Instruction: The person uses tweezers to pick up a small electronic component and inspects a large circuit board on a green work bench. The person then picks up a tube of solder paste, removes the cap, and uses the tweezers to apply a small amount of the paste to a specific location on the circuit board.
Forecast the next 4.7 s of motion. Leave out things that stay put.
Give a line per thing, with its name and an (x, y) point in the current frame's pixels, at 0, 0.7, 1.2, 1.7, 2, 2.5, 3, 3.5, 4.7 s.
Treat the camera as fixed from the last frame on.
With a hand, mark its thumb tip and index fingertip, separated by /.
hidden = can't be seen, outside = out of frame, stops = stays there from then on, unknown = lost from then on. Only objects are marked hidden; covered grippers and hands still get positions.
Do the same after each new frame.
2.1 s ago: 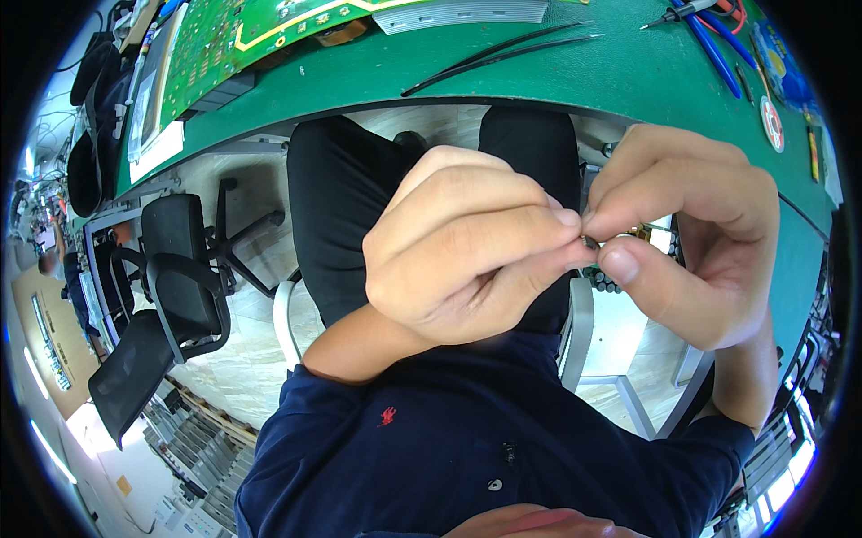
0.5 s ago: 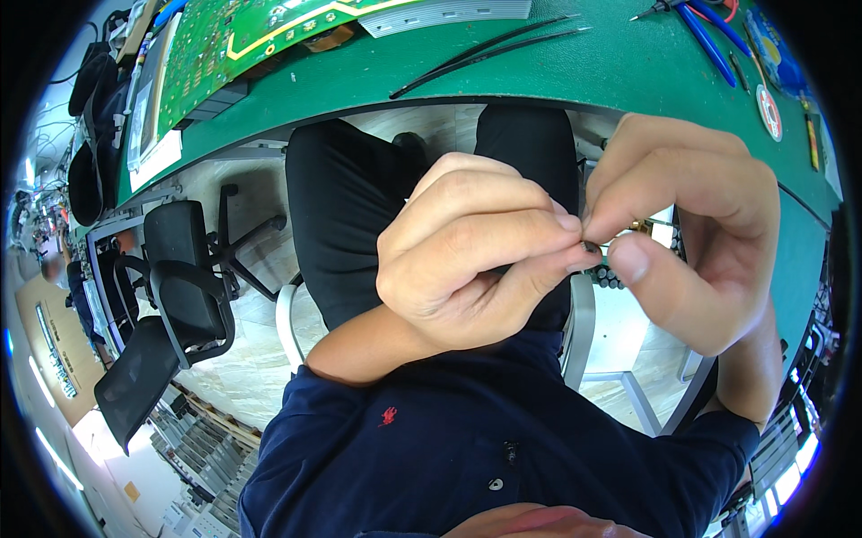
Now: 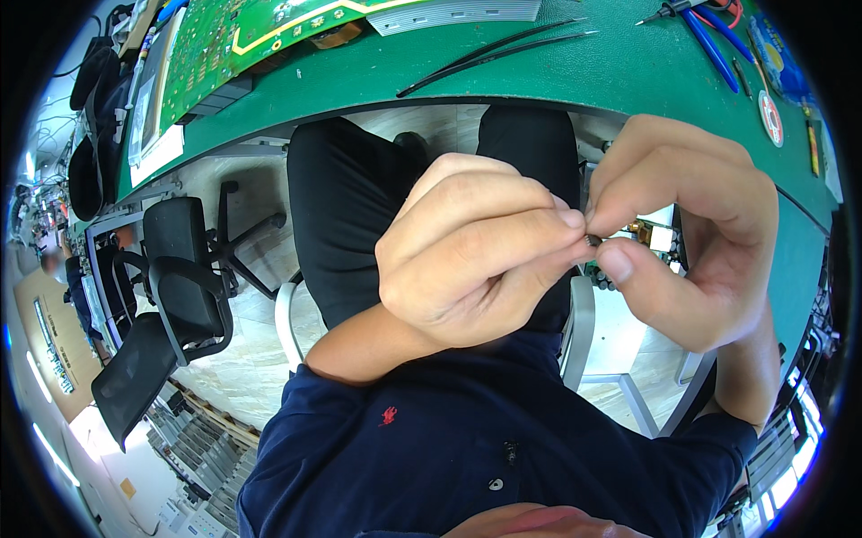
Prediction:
small black chip: (593, 239) (594, 205) (587, 218) (590, 225) (590, 227) (589, 233) (585, 229) (584, 209) outside
left hand: (583, 242)/(575, 218) (560, 232)/(574, 197) (561, 230)/(581, 209) (555, 238)/(580, 215) (559, 242)/(582, 215) (558, 247)/(583, 220) (550, 247)/(571, 218) (549, 222)/(562, 202) (332, 34)/outside
right hand: (619, 259)/(607, 227) (618, 199)/(632, 190) (597, 216)/(611, 198) (622, 232)/(615, 203) (624, 237)/(614, 203) (622, 244)/(614, 204) (614, 238)/(608, 205) (609, 209)/(608, 184) outside

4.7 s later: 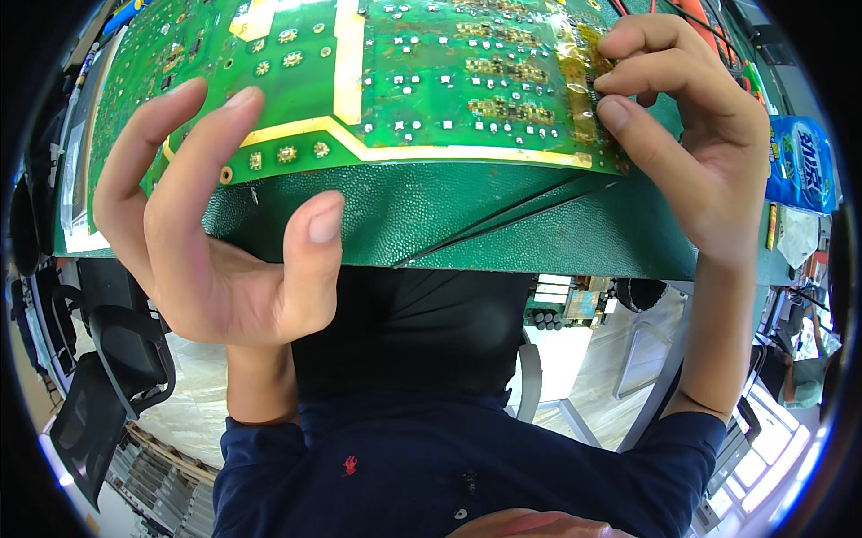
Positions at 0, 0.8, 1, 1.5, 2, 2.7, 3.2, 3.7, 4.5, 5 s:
black tweezers: (509, 218) (509, 218) (509, 218) (509, 218) (492, 239) (289, 225) outside (408, 11) outside outside
left hand: (313, 179)/(239, 89) (302, 187)/(249, 104) (306, 187)/(251, 110) (300, 189)/(245, 105) (290, 196)/(229, 117) (407, 293)/(365, 136) outside outside outside outside
right hand: (624, 113)/(613, 93) (655, 137)/(623, 108) (650, 130)/(617, 100) (671, 161)/(656, 114) (553, 272)/(527, 223) (733, 158)/(745, 87) (683, 41)/(669, 31) (676, 41)/(663, 27) (634, 51)/(649, 27) (638, 51)/(658, 27)

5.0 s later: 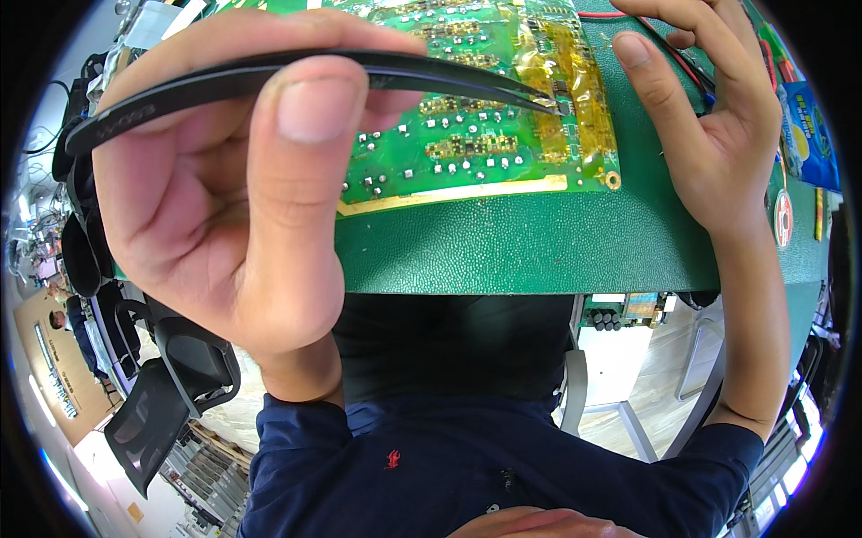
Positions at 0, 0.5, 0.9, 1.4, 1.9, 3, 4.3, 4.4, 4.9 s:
black tweezers: (323, 65) (323, 59) (326, 56) (323, 58) (322, 56) hidden (324, 46) stops
left hand: (253, 100)/outside (265, 95)/outside (242, 95)/(270, 0) (228, 98)/outside (217, 95)/(255, 9) unknown

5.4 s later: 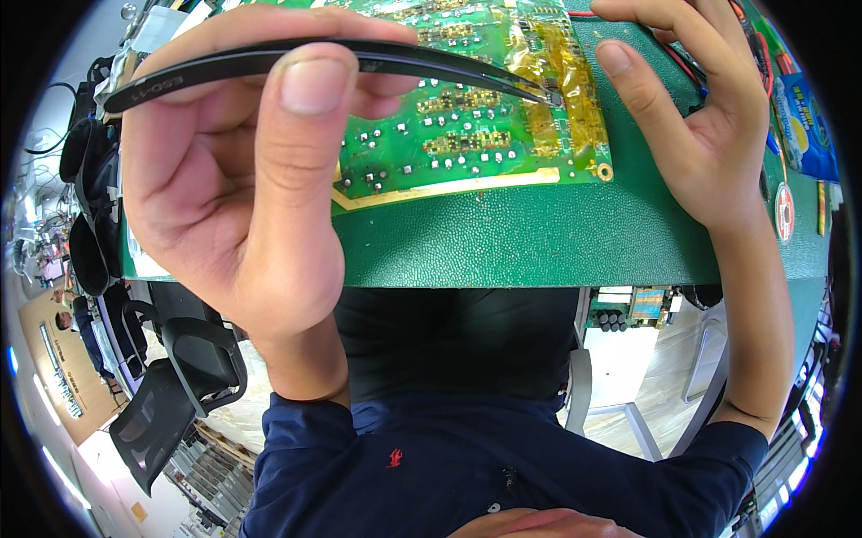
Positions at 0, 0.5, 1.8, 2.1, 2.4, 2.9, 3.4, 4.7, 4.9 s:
black tweezers: (329, 52) (327, 54) (330, 53) (330, 52) (330, 51) (321, 55) (325, 54) (304, 61) (263, 68)
right hand: (603, 47)/(616, 7) (604, 48)/(614, 6) (604, 52)/(615, 10) (603, 52)/(615, 9) (607, 53)/(617, 10) (608, 40)/(617, 3) (611, 46)/(616, 7) (615, 45)/(619, 4) (650, 23)/outside

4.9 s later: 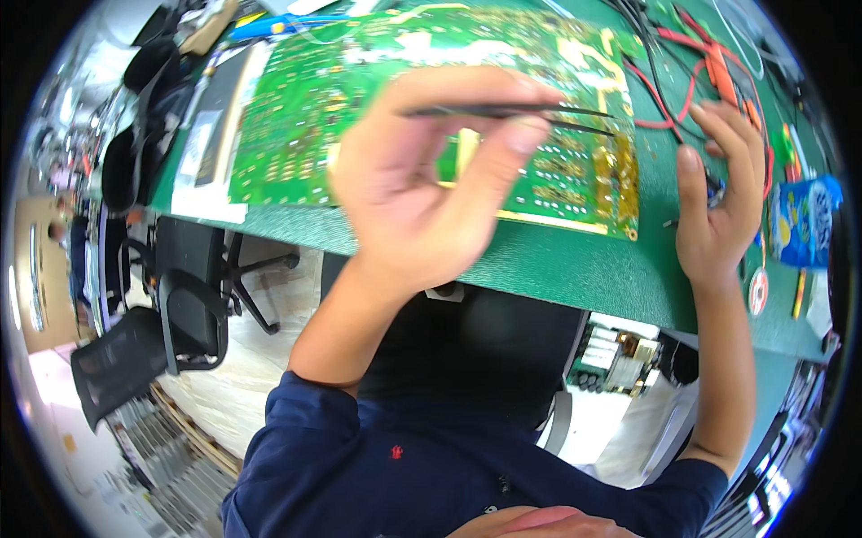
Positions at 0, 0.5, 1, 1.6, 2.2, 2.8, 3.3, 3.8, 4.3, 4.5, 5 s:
black tweezers: (509, 112) (684, 271) (725, 165) (708, 152) (728, 169) (734, 161) (729, 171) (729, 171) (724, 178) stops
left hand: (524, 124)/(523, 79) (642, 306)/(669, 289) (481, 285)/(474, 267) (446, 314)/(436, 296) (380, 299)/(374, 302) (302, 276)/(306, 294) (160, 188)/(145, 184) (261, 17)/(254, 7) (205, 49)/(194, 36) (166, 60)/(146, 52) (224, 47)/(210, 32)
right hand: (681, 145)/(694, 110) (652, 247)/(692, 214) (714, 157)/(714, 120) (699, 149)/(706, 106) (715, 151)/(709, 114) (723, 149)/(717, 119) (719, 147)/(720, 139) (712, 144)/(720, 151) (705, 150)/(715, 161) (706, 151)/(714, 159) (709, 151)/(711, 152)

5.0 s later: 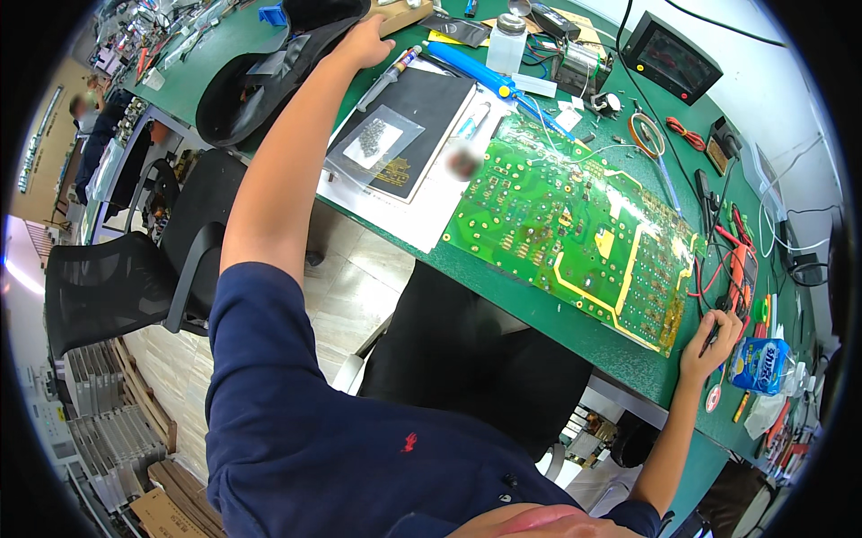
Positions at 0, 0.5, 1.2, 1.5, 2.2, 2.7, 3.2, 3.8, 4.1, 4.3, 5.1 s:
black tweezers: (715, 330) (711, 327) (714, 329) (711, 322) (712, 328) (710, 329) (712, 332) (709, 332) (723, 335) (726, 358) (715, 386)
gray solder paste tube: (473, 122) (473, 122) (473, 122) (473, 122) (473, 122) (473, 122) (478, 116) (539, 198) (621, 340) (618, 361) (649, 365)
left hand: (390, 39)/(382, 14) (385, 26)/(379, 14) (405, 25)/(390, 13) (348, 67)/(320, 60) (343, 79)/(332, 79) (475, 87)/(484, 61) (470, 121)/(456, 112) (516, 182)/(541, 181) (603, 344)/(618, 311) (604, 359)/(619, 335) (639, 365)/(646, 349)
right hand: (712, 314)/(714, 314) (708, 314)/(709, 316) (710, 314)/(710, 315) (709, 310)/(709, 309) (709, 309)/(710, 308) (708, 311)/(710, 311) (710, 312)/(711, 313) (706, 313)/(708, 311) (725, 331)/(732, 310) (735, 368)/(731, 331) (720, 402)/(720, 365)

